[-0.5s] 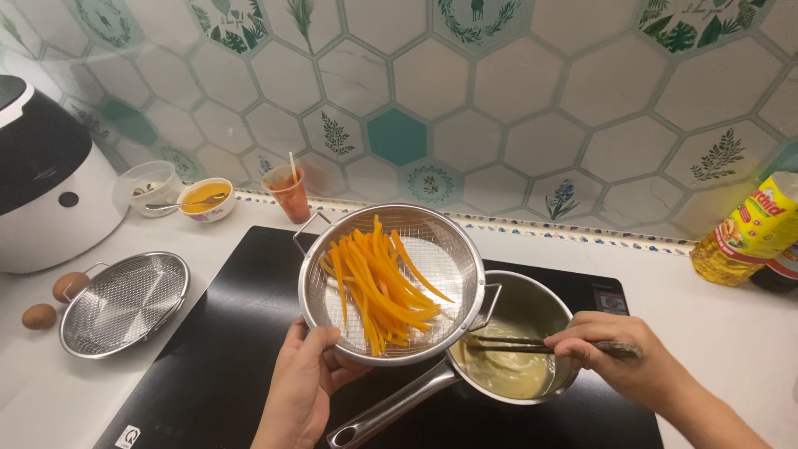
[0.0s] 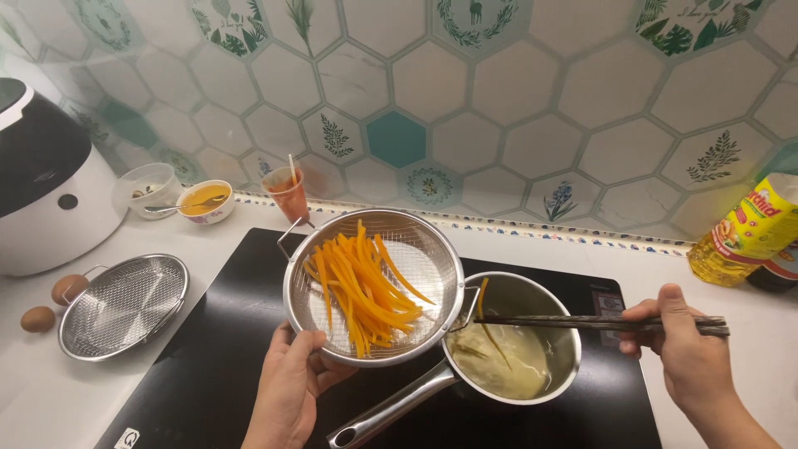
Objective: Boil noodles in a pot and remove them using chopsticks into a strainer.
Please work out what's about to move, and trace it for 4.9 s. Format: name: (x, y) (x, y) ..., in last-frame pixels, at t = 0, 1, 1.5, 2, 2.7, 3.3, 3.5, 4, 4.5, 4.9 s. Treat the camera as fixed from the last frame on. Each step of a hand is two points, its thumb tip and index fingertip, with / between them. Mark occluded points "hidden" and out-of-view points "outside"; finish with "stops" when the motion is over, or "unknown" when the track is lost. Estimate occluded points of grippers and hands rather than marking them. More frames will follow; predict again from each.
round steel mesh strainer basket: (374, 286) (386, 301) (369, 299) (366, 295) (390, 300) (404, 307) (368, 302) (369, 300) (370, 295) (376, 298)
pair of dark chopsticks: (598, 323) (653, 248) (520, 356) (523, 320) (613, 291) (626, 246) (614, 292) (548, 310) (569, 310) (577, 306)
bunch of orange noodle-like strips: (363, 288) (375, 304) (359, 300) (355, 296) (378, 301) (393, 307) (356, 302) (358, 300) (360, 294) (365, 296)
left hand: (319, 328)/(317, 320) (329, 347)/(326, 331) (311, 343)/(311, 330) (309, 340)/(307, 329) (329, 339)/(320, 326) (343, 344)/(339, 329) (312, 345)/(310, 328) (311, 340)/(307, 330) (313, 335)/(304, 324) (316, 333)/(309, 320)
right hand: (673, 290)/(633, 320) (758, 219)/(694, 242) (519, 379)/(502, 359) (524, 313)/(526, 323) (784, 301)/(689, 299) (687, 216)/(635, 241) (679, 249)/(630, 283) (577, 279)/(551, 304) (607, 283)/(580, 305) (629, 276)/(590, 300)

